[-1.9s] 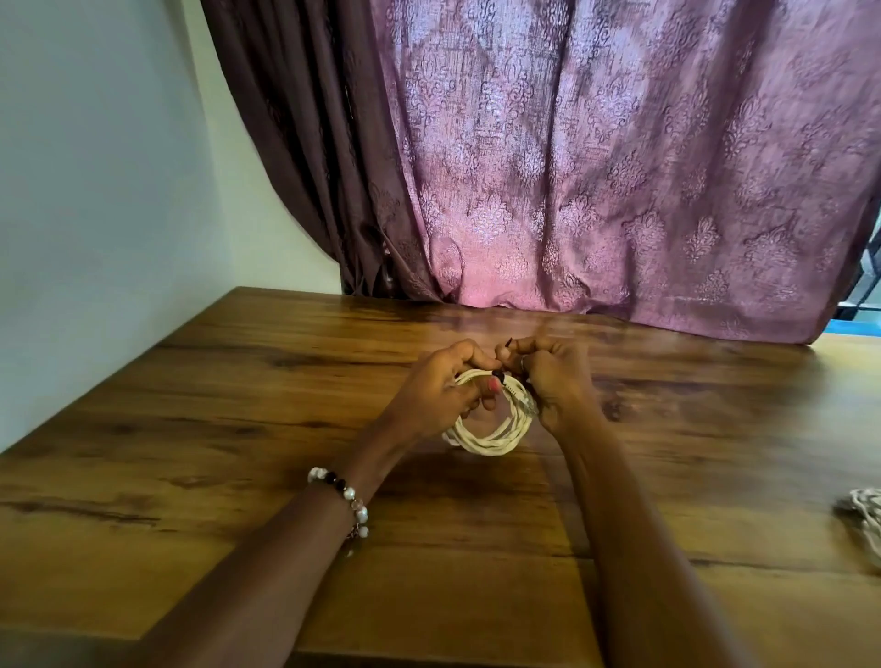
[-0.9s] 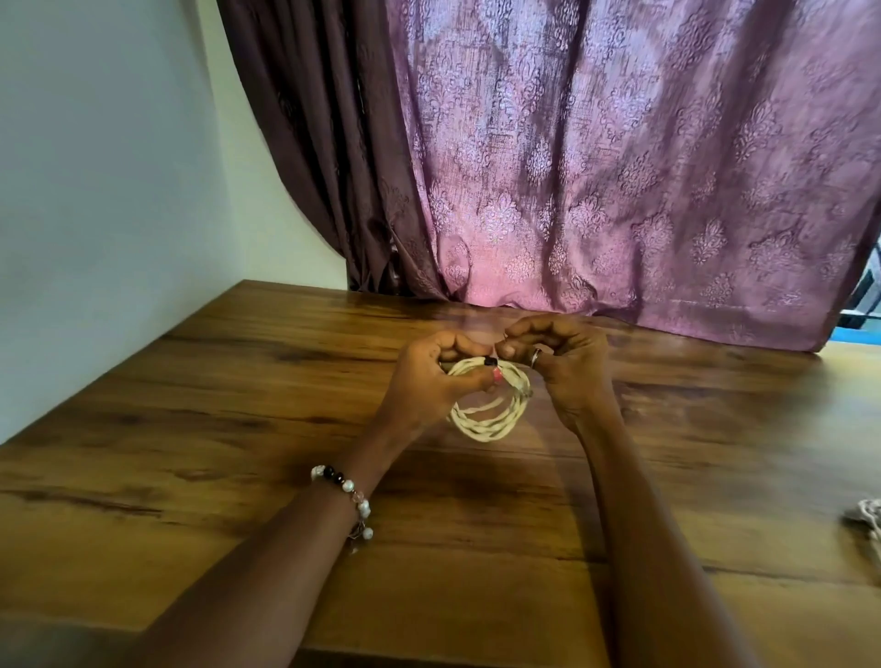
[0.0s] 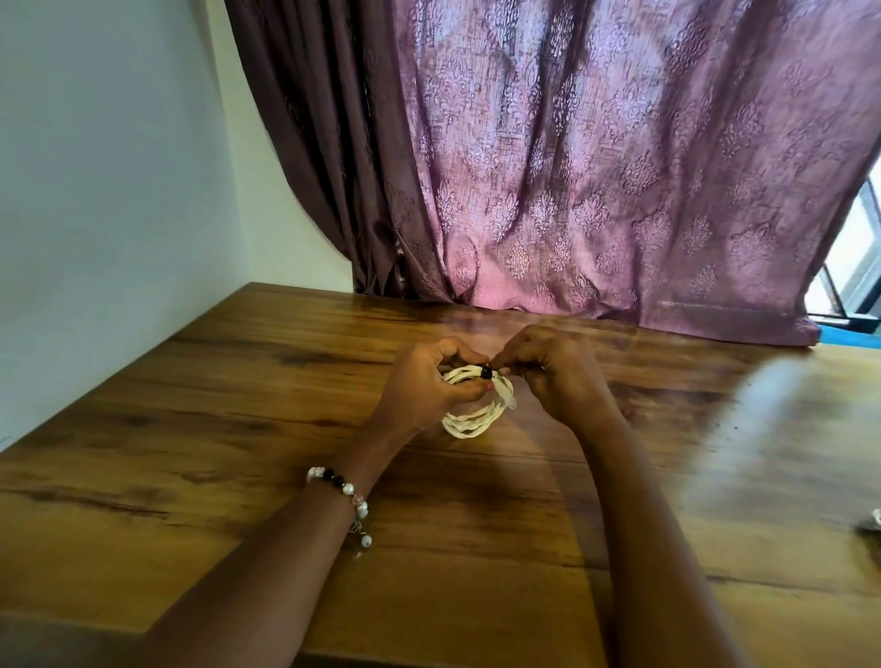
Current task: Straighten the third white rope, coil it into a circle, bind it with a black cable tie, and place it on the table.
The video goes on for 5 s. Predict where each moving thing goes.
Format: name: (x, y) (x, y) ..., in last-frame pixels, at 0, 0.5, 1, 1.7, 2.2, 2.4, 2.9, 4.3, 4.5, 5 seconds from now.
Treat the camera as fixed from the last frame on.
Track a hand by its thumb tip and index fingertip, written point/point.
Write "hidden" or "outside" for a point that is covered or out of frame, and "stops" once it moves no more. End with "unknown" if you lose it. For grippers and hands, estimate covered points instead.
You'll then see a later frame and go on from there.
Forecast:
right hand: (509, 366)/(492, 362) (519, 366)/(509, 328) (525, 367)/(499, 330) (513, 373)/(501, 347) (515, 373)/(509, 331) (512, 373)/(511, 329) (502, 364)/(513, 311) (502, 363)/(502, 332) (498, 371)/(499, 333) (491, 367)/(502, 312)

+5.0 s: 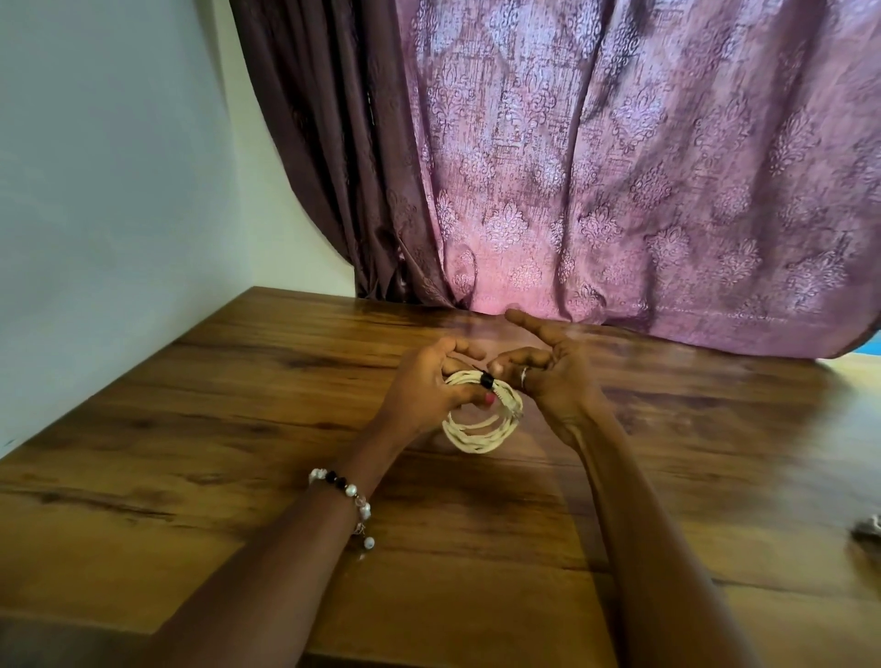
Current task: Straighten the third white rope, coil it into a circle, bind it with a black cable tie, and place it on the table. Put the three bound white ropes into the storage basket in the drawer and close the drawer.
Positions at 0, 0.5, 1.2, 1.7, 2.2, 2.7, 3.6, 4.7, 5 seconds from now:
coiled white rope with black tie: (482, 410) (515, 420) (848, 587) (841, 590) outside outside outside stops
coiled white rope with black tie: (870, 532) (870, 532) (870, 532) outside outside outside outside stops
left hand: (493, 401)/(482, 360) (508, 387)/(505, 382) (818, 519)/(754, 521) (826, 538)/(777, 534) outside outside outside outside outside
right hand: (492, 371)/(503, 317) (528, 387)/(529, 383) outside outside outside outside outside outside outside

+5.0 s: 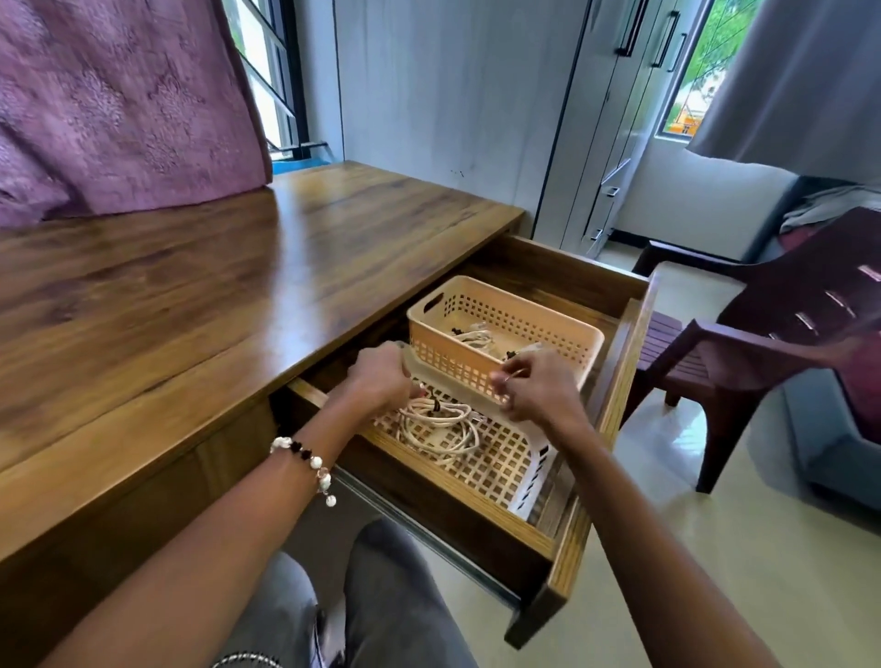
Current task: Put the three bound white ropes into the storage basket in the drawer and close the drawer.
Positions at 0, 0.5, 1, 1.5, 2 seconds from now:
wooden drawer: (482, 399) (477, 400) (437, 366) (401, 338) (385, 329)
left hand: (425, 387)/(419, 377) (447, 355)/(443, 350) (394, 316)/(379, 294) (340, 368)/(328, 290) (349, 329)/(330, 305)
right hand: (492, 375)/(493, 374) (607, 383)/(599, 384) (513, 337)/(510, 345) (329, 291)/(406, 318) (368, 282)/(383, 285)

